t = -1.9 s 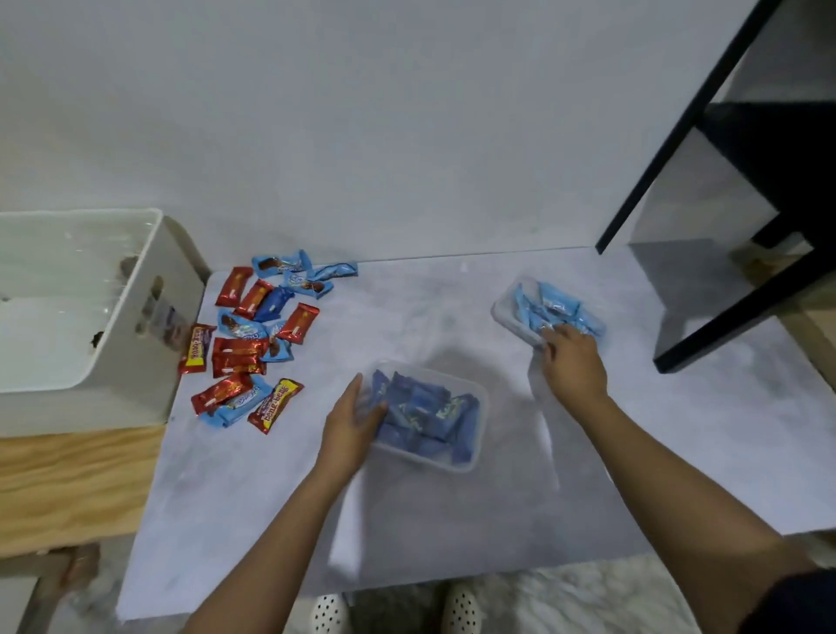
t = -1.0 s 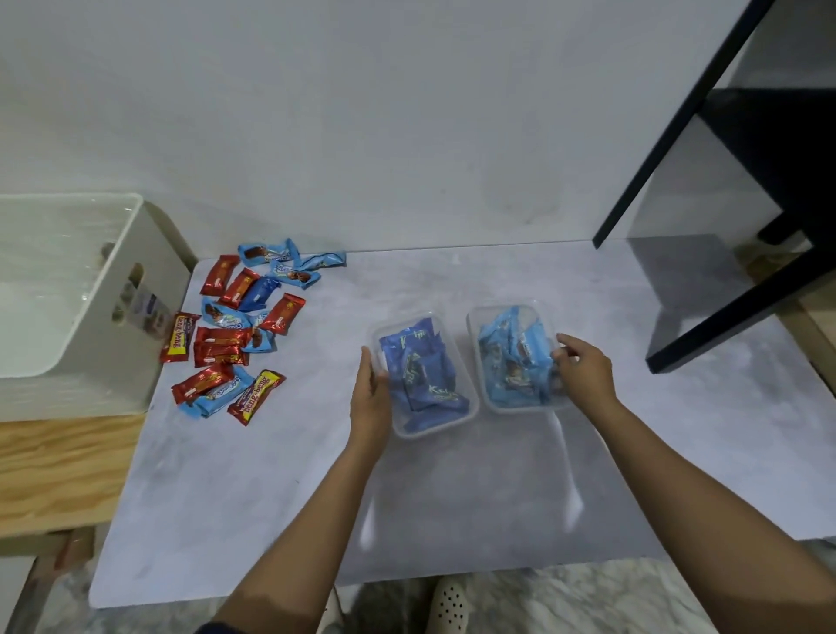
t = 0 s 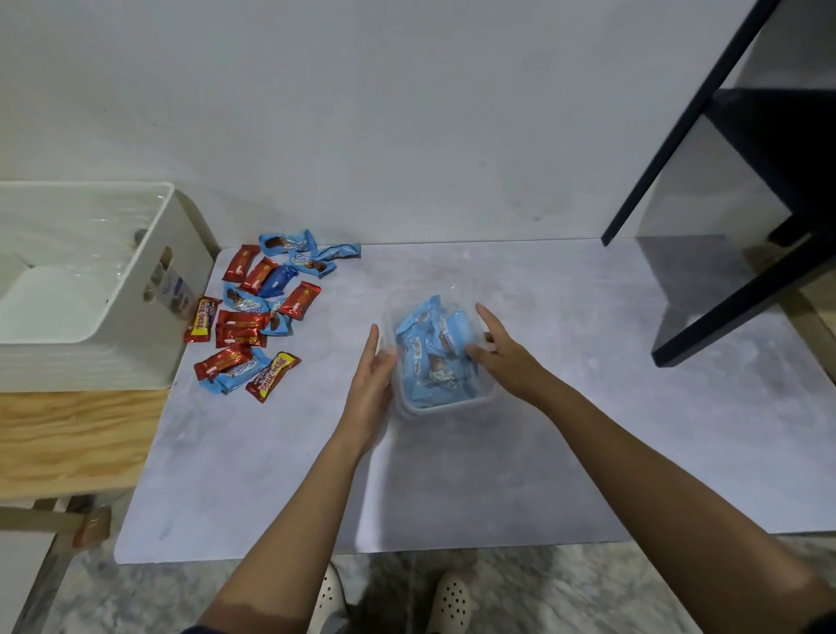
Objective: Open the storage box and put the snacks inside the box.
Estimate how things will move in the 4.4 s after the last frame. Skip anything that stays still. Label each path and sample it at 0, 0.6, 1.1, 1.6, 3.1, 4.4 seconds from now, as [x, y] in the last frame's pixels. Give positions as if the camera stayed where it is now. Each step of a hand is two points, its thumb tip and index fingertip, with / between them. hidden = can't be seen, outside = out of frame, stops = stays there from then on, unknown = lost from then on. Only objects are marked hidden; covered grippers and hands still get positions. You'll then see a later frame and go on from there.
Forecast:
clear container of dark blue snacks: [440, 403] [353, 329] [88, 276] [39, 315] [37, 335] [34, 309]
clear container of light blue snacks: [436, 350] [339, 262] [45, 201] [6, 256] [12, 277] outside
handful of red, yellow and blue snack packets: [226, 340] [226, 340] [226, 340] [226, 340] hidden [215, 319]
left hand: [394, 351]/[378, 327] [287, 269]/[267, 224] outside outside outside [246, 341]/[236, 313]
right hand: [465, 341]/[475, 305] [349, 251]/[368, 199] outside/[41, 129] outside/[14, 204] outside/[26, 235] [283, 326]/[295, 294]

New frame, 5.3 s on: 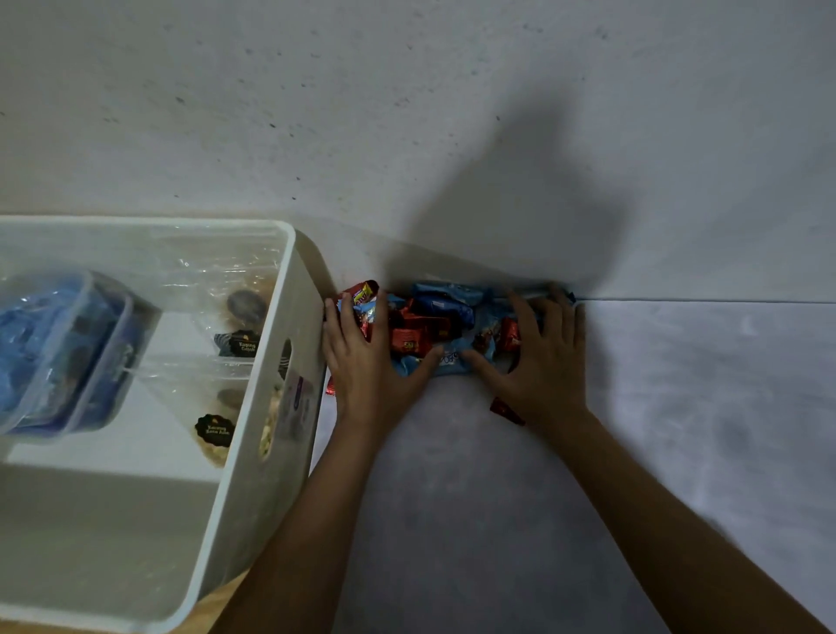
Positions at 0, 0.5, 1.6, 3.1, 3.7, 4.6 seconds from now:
handful of red, yellow and blue snack packets: [366, 327] [372, 336] [397, 348] [111, 381] [129, 450] [129, 450]
handful of red and blue snack packets: [522, 333] [533, 348] [565, 372] [167, 459] [167, 471] [167, 471]
bunch of red and light blue snack packets: [431, 314] [441, 325] [454, 322] [454, 322] [454, 322] [459, 314]
bunch of red and dark blue snack packets: [470, 327] [480, 332] [508, 358] [508, 358] [505, 372] [501, 331]
left hand: [437, 341]/[379, 289] [445, 346]/[390, 291] [450, 342]/[431, 308] outside [352, 338]/[363, 276] [481, 338]/[454, 293]
right hand: [468, 342]/[512, 292] [478, 352]/[516, 307] [544, 348]/[541, 344] outside/[1, 348] [509, 375]/[513, 338] [499, 333]/[506, 309]

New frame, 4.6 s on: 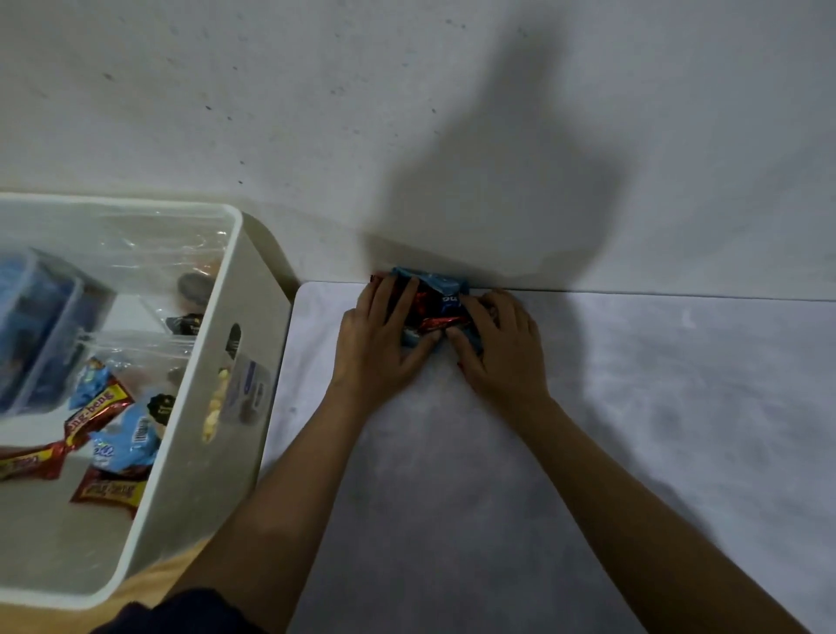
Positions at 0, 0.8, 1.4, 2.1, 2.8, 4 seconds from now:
bunch of red and light blue snack packets: [415, 303] [425, 308] [432, 306] [428, 320] outside hidden
bunch of red and dark blue snack packets: [464, 320] [511, 330] [504, 335] [514, 344] [353, 245] hidden
left hand: [436, 327]/[412, 282] [441, 319]/[413, 285] [452, 309]/[429, 284] [441, 323]/[425, 304] [121, 200]/[128, 135] outside
right hand: [452, 323]/[463, 299] [495, 330]/[503, 305] [489, 331]/[500, 307] [504, 342]/[513, 319] [314, 236]/[367, 176] outside

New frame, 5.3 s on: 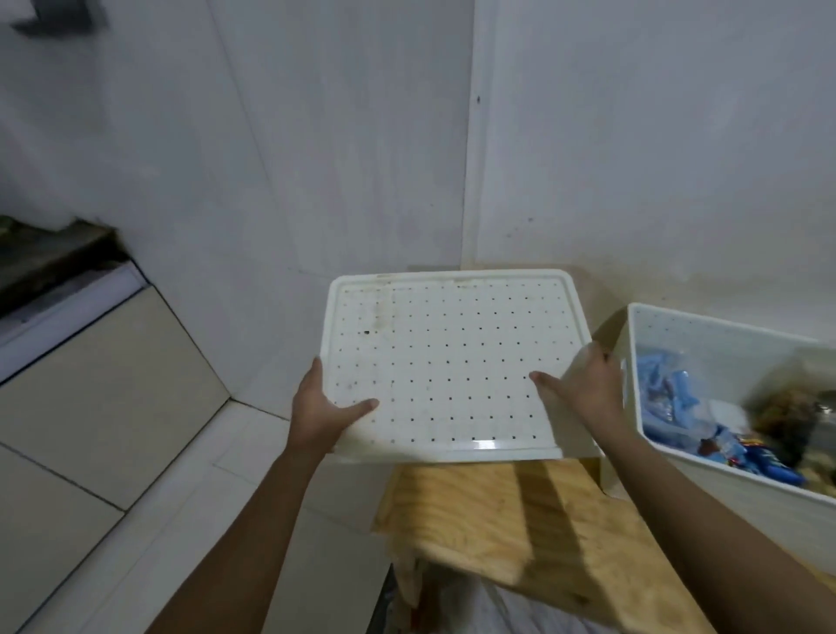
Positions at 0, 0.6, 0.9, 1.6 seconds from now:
white perforated box lid: [453, 366] [702, 383] [730, 417] [716, 414]
left hand: [383, 403]/[333, 365] [648, 405]/[572, 339] [723, 418]/[635, 352] [727, 406]/[637, 356]
right hand: [530, 373]/[589, 349] outside outside outside

